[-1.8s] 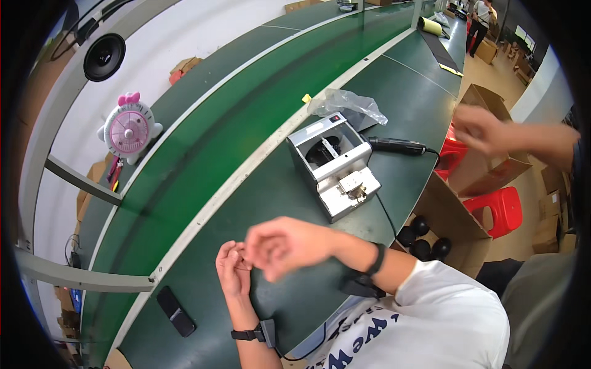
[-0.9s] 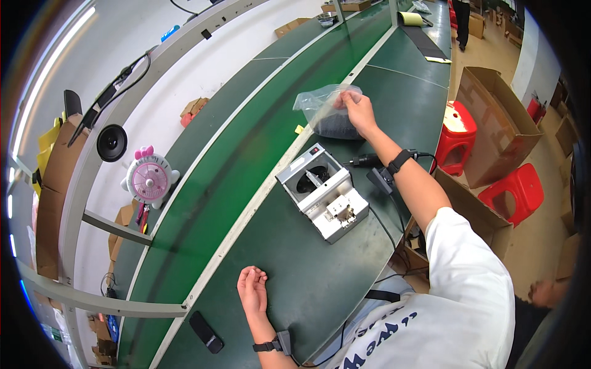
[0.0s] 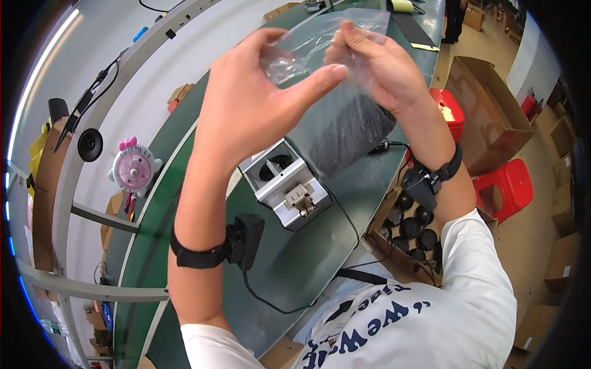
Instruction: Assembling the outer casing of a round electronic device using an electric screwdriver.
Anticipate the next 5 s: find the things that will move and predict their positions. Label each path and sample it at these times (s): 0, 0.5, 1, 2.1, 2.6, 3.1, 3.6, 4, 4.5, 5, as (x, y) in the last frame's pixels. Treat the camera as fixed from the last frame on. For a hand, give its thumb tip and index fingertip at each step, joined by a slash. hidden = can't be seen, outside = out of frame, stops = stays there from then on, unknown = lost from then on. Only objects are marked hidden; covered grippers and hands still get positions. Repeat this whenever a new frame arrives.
clear plastic bag of black screws: (340, 106) (372, 118) (332, 111) (302, 107) (304, 113) (307, 113) (303, 112) (299, 112) (296, 111) (288, 108)
left hand: (325, 76)/(285, 38) (352, 72)/(328, 91) (330, 67)/(311, 81) (278, 102)/(281, 110) (283, 112)/(289, 118) (284, 116)/(289, 121) (284, 117)/(288, 121) (281, 117)/(287, 121) (285, 118)/(291, 124) (283, 125)/(288, 124)
right hand: (350, 24)/(337, 44) (402, 111)/(414, 94) (381, 113)/(351, 102) (344, 93)/(332, 88) (344, 96)/(341, 78) (346, 96)/(346, 72) unknown

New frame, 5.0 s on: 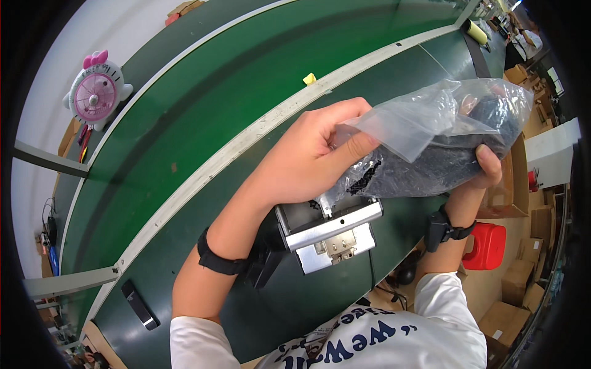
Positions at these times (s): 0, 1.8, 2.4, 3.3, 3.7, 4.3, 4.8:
clear plastic bag of black screws: (432, 143) (454, 155) (482, 117) (404, 157) (402, 154) (399, 162) (389, 140)
left hand: (376, 139)/(374, 134) (405, 134)/(397, 143) (406, 132)/(399, 144) (322, 145)/(332, 154) (330, 140)/(336, 151) (332, 152)/(337, 152) (362, 118)/(351, 131)
right hand: (484, 151)/(476, 101) (475, 167)/(454, 132) (466, 167)/(443, 126) (465, 160)/(446, 116) (458, 153)/(438, 114) (468, 156)/(436, 112) (439, 144)/(415, 114)

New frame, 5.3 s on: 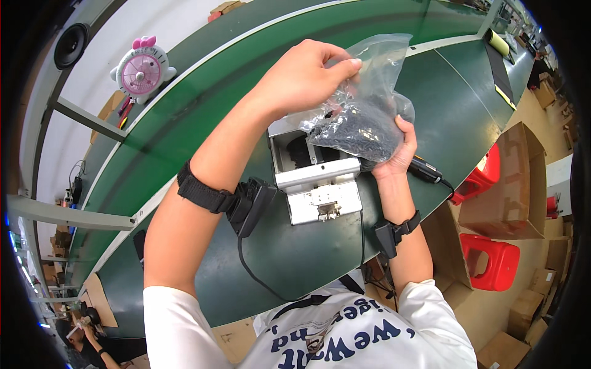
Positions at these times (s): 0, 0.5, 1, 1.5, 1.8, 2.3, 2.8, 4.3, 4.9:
clear plastic bag of black screws: (362, 111) (373, 99) (422, 99) (403, 124) (413, 71) (387, 89) (401, 89) stops
round black casing with red wires: hidden hidden hidden hidden hidden hidden (438, 280) (439, 274) (261, 309)
left hand: (360, 64)/(350, 77) (379, 49)/(363, 64) (418, 55)/(411, 57) (407, 47)/(404, 39) (197, 146)/(202, 140) (193, 219)/(196, 215) (236, 272)/(233, 257) (281, 298)/(270, 267) (289, 339)/(212, 286)
right hand: (400, 117)/(383, 97) (396, 112)/(371, 98) (430, 113)/(464, 110) (410, 80)/(407, 79) (415, 49)/(409, 44) (394, 77)/(402, 65) (446, 234)/(442, 234) (450, 279)/(451, 266) (293, 333)/(292, 262)

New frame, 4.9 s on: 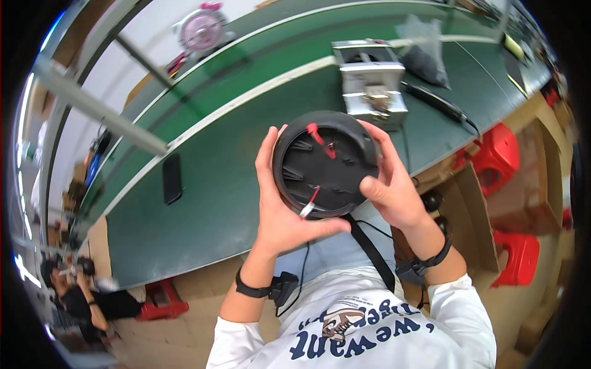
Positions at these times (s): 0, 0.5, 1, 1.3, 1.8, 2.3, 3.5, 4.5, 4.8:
round black casing with red wires: (325, 165) (248, 125) (257, 123) (257, 122) (257, 120) (257, 118) (254, 119) (260, 122) (260, 117)
left hand: (346, 230)/(277, 130) (207, 133)/(245, 120) (249, 146)/(250, 127) (247, 143)/(248, 126) (248, 138)/(247, 126) unknown
right hand: (364, 184)/(359, 123) (258, 125)/(262, 93) (277, 100)/(273, 107) (278, 101)/(273, 109) (273, 117)/(278, 96) (273, 120)/(278, 95) (269, 129)/(272, 89) (272, 149)/(270, 88) (268, 146)/(275, 84)

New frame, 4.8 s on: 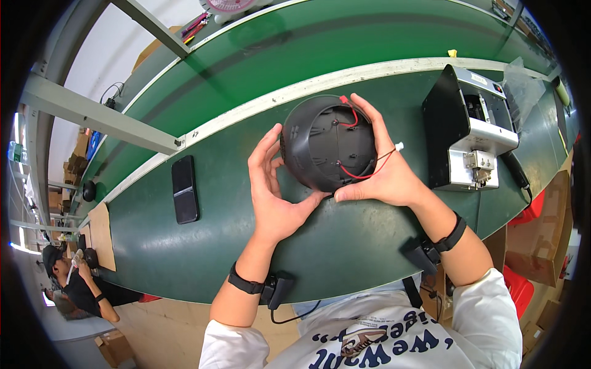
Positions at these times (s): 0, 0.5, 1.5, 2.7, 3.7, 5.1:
round black casing with red wires: (329, 145) (330, 144) (330, 146) (326, 140) (301, 140) (322, 176)
left hand: (327, 189)/(278, 132) (330, 194)/(284, 138) (310, 176)/(289, 149) (289, 175)/(272, 145) (269, 154)/(268, 136) (335, 237)/(273, 134)
right hand: (337, 197)/(356, 97) (344, 187)/(355, 101) (373, 131)/(344, 123) (385, 112)/(341, 149) (355, 142)/(345, 135) (341, 234)/(344, 120)

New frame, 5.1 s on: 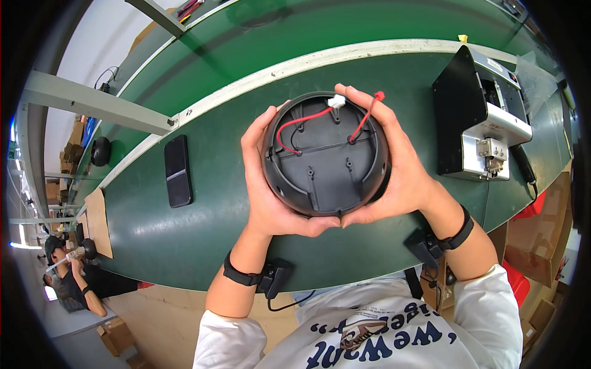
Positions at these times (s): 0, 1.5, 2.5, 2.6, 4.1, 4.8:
round black casing with red wires: (325, 155) (531, 285) (449, 275) (450, 275) hidden hidden
black electric screwdriver: (525, 166) (525, 166) hidden hidden (520, 161) (529, 328)
left hand: (338, 224)/(270, 108) (348, 215)/(354, 170) (343, 198)/(323, 138) (347, 195)/(327, 134) (378, 202)/(382, 172) (457, 274)/(459, 246)

